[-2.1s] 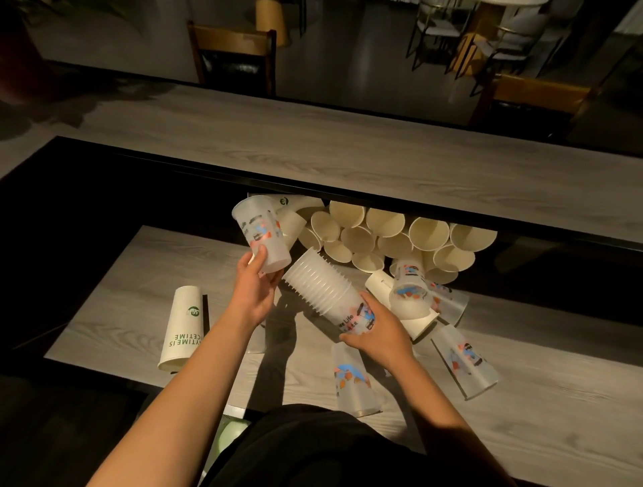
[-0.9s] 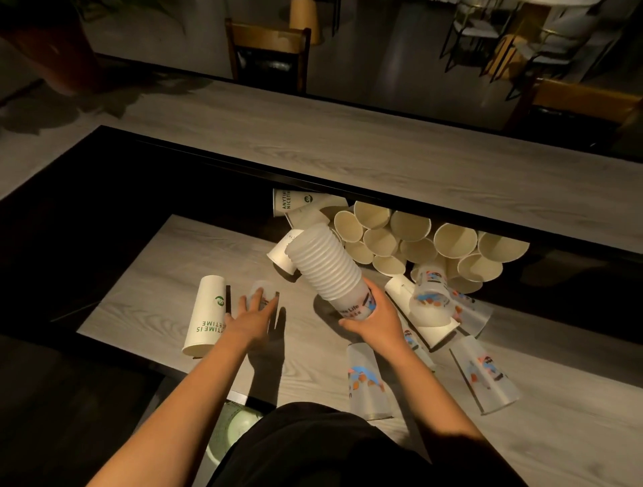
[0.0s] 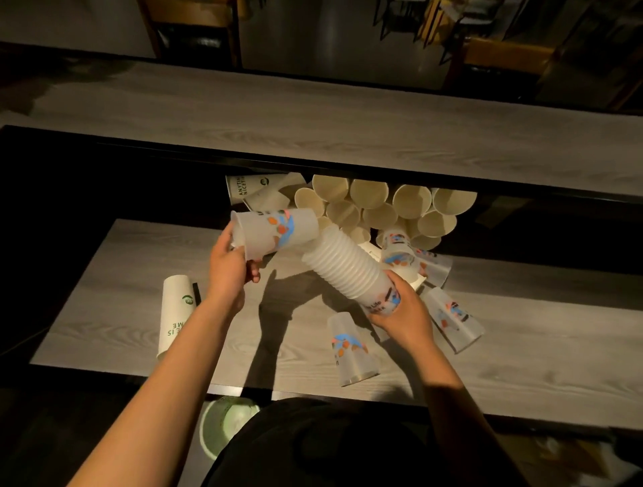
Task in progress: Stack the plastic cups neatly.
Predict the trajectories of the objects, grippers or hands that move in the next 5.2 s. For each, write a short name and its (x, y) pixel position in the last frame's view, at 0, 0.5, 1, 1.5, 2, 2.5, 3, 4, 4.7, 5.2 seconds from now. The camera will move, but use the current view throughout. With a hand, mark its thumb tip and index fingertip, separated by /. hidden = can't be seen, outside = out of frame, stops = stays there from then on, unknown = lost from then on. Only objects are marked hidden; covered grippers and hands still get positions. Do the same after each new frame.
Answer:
stack of clear plastic cups: (353, 271) (370, 289) (408, 306) (425, 325) (415, 332) (416, 340) (439, 331) (431, 332) (406, 323) (441, 301)
clear printed plastic cup: (274, 231) (348, 276) hidden hidden hidden hidden hidden hidden hidden hidden
clear printed plastic cup: (351, 348) (351, 348) (353, 350) (342, 340) (324, 301) (374, 315) hidden hidden hidden hidden
clear printed plastic cup: (378, 324) (378, 324) (378, 324) (378, 324) (436, 353) (475, 373) (503, 387) (421, 357) (463, 347) hidden
left hand: (246, 246)/(244, 219) (324, 261)/(336, 245) (355, 349)/(347, 312) (327, 364)/(337, 328) (312, 343)/(322, 330) (361, 328)/(373, 337) (377, 332)/(366, 315) (322, 335)/(331, 331) (357, 296)/(366, 286) (389, 280)/(394, 269)
right hand: (365, 318)/(382, 272) (385, 337)/(403, 292) (427, 359)/(436, 315) (445, 377)/(458, 329) (439, 386)/(447, 333) (447, 392)/(449, 339) (464, 385)/(473, 337) (451, 387)/(457, 333) (433, 374)/(438, 326) (456, 361)/(468, 317)

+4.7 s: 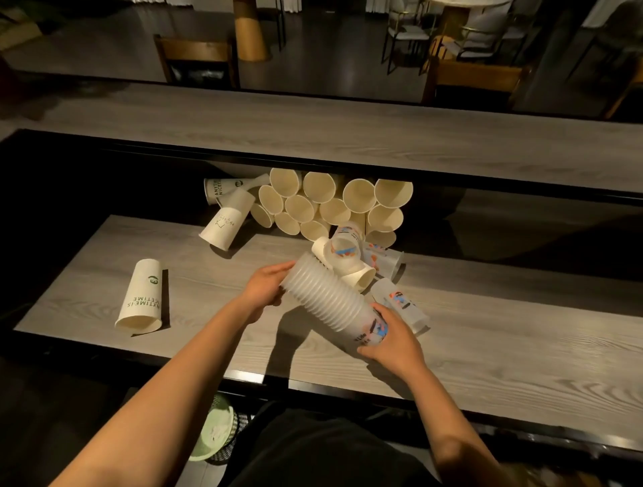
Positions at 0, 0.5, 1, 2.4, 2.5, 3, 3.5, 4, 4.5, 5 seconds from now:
stack of clear plastic cups: (336, 301) (364, 278) (375, 281) (382, 293) (395, 295) (426, 297) (411, 284) (378, 279) (371, 278) (411, 276)
clear printed plastic cup: (345, 247) (345, 247) (304, 244) hidden hidden hidden hidden hidden hidden hidden
clear printed plastic cup: (401, 306) hidden hidden hidden hidden (394, 314) (365, 339) (292, 250) (312, 224) hidden
left hand: (288, 273)/(299, 266) (324, 262)/(332, 253) (306, 262)/(295, 250) (324, 300)/(310, 276) (343, 305)/(332, 277) (376, 333)/(407, 308) (359, 350)/(378, 310) (298, 235)/(278, 251) (332, 219)/(300, 224) (371, 237)/(369, 232)
right hand: (356, 350)/(368, 306) (374, 335)/(387, 293) (386, 337)/(400, 294) (393, 352)/(410, 311) (402, 354)/(420, 315) (425, 357)/(446, 322) (411, 342)/(432, 308) (386, 334)/(400, 298) (386, 335)/(398, 296) (406, 332)/(430, 303)

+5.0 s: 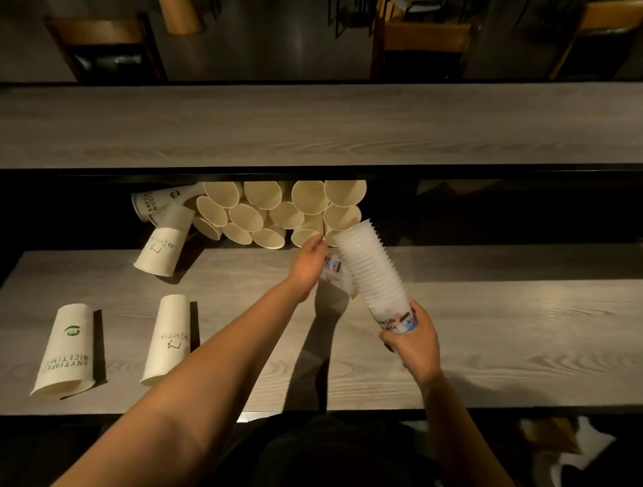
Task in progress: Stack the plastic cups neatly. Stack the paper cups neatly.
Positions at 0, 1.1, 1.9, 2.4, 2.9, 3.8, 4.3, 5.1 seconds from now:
stack of clear plastic cups: (376, 278) (357, 284) (337, 294) (414, 293) (437, 304) (417, 300) stops
clear printed plastic cup: (338, 272) (254, 257) (299, 293) hidden hidden hidden hidden hidden
white paper cup with green logo: (66, 349) (66, 349) (66, 349) (66, 349) (66, 349) (66, 349) (64, 347) (137, 317)
white paper cup with green logo: (168, 339) (168, 339) (168, 339) (168, 339) (168, 339) (168, 339) (155, 339) (219, 312)
left hand: (327, 245)/(326, 236) (255, 229)/(227, 247) (308, 257)/(291, 236) (419, 303)/(405, 288) (439, 324)/(438, 270) (133, 326)/(111, 299) (71, 398)/(46, 359) (112, 317)/(120, 299)
right hand: (377, 340)/(399, 304) (370, 344)/(381, 307) (349, 349)/(365, 308) (387, 323)/(411, 304) (405, 325)/(412, 313) (203, 362)/(211, 331) (154, 377)/(146, 338) (235, 304)/(228, 291)

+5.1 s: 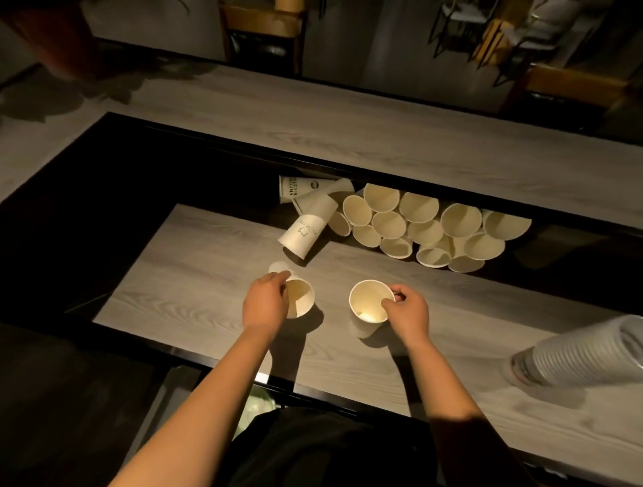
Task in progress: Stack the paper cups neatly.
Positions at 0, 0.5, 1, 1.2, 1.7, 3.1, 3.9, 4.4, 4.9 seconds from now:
white paper cup with green logo: (291, 291) (351, 234) (374, 269) (376, 287) (369, 306) (369, 306) hidden hidden hidden
white paper cup with green logo: (370, 307) (373, 310) (373, 324) stops
white paper cup with green logo: (382, 197) (382, 197) (382, 197) (382, 197) (382, 197) (353, 216) (364, 266) (372, 297) (382, 294)
white paper cup with green logo: (419, 207) (419, 207) (419, 207) (419, 207) (419, 207) (421, 228) (427, 238) (424, 239) (436, 246)
left hand: (282, 286)/(287, 272) (312, 246)/(326, 233) (350, 249)/(371, 226) (363, 270)/(378, 251) (322, 252)/(328, 251) (340, 242)/(332, 232) (322, 242)/(337, 244) (354, 284)/(359, 281) (366, 276)/(363, 284)
right hand: (386, 304)/(382, 291) (397, 289)/(394, 287) (404, 289)/(399, 282) (401, 285)/(396, 278) (401, 259)/(396, 250) (427, 251)/(434, 234) (447, 238)/(440, 224) (453, 242)/(443, 216) (472, 240)/(466, 215)

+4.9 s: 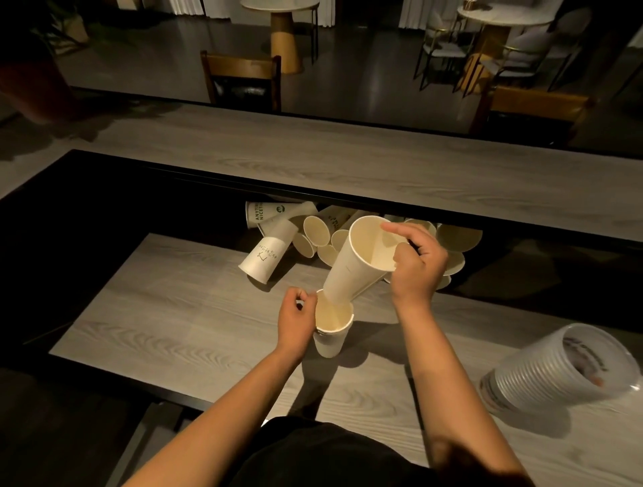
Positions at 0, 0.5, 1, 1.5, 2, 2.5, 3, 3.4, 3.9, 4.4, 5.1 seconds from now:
white paper cup with green logo: (363, 257) (338, 282) (328, 309) (331, 311) (331, 311) (331, 311) (331, 311) (331, 311) (331, 311) hidden hidden
white paper cup with green logo: (420, 228) (420, 228) (420, 228) (420, 228) (419, 234) (408, 235) (373, 232) (313, 241) (289, 276) (317, 274) (357, 304)
white paper cup with green logo: (460, 237) (460, 237) (460, 237) (460, 237) (458, 238) (451, 246) (427, 253) (388, 247) (371, 261) (379, 245) (387, 246)
left hand: (313, 294)/(311, 303) (295, 290)/(307, 305) (289, 275)/(294, 277) (365, 253)/(371, 245) (405, 249)/(397, 250) (400, 241)/(397, 224) (347, 231)/(353, 217) (273, 245)/(268, 224) (252, 259)/(255, 265) (290, 258)/(299, 241) (339, 283)/(333, 292)
right hand: (399, 249)/(386, 223) (362, 263)/(343, 247) (336, 296)/(335, 281) (424, 256)/(431, 248) (459, 245)/(457, 248) (471, 253)/(465, 248) (446, 270)/(448, 258) (407, 263)/(413, 247) (397, 259)/(390, 243) (413, 237)/(399, 219) (428, 228)/(423, 213)

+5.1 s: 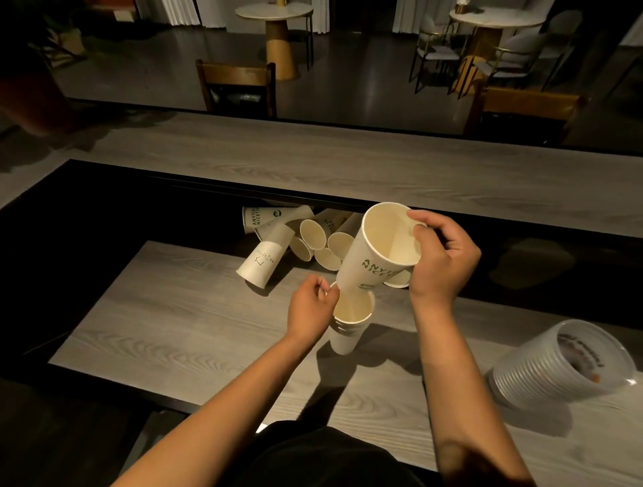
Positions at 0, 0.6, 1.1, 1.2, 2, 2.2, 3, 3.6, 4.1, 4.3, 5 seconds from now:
white paper cup with green logo: (380, 247) (347, 293) (355, 305) (355, 305) (355, 305) (355, 305) (355, 305) hidden hidden hidden hidden
white paper cup with green logo: (314, 233) (314, 233) (314, 233) (314, 233) (306, 239) (302, 250) (315, 258) (360, 288) (357, 303) hidden hidden
white paper cup with green logo: (342, 243) (342, 243) (342, 243) (342, 243) (350, 241) (355, 244) (394, 245) (408, 236) (396, 241) (372, 264) (355, 299)
left hand: (335, 286)/(329, 294) (322, 293)/(326, 303) (317, 259)/(319, 257) (321, 248)/(322, 235) (309, 243)/(306, 237) (294, 257)/(292, 251) (256, 249)/(260, 240) (346, 309)/(355, 304) (334, 300)/(337, 285) (323, 290)/(325, 276) (318, 253)/(317, 245)
right hand: (419, 229)/(413, 214) (360, 266)/(349, 259) (368, 252)/(360, 250) (366, 245)/(356, 244) (351, 255)/(360, 244) (361, 252)/(368, 233) (411, 251)/(410, 231) (441, 236)/(429, 215) (444, 222)/(432, 202) (405, 237)/(392, 211) (387, 260)/(383, 257)

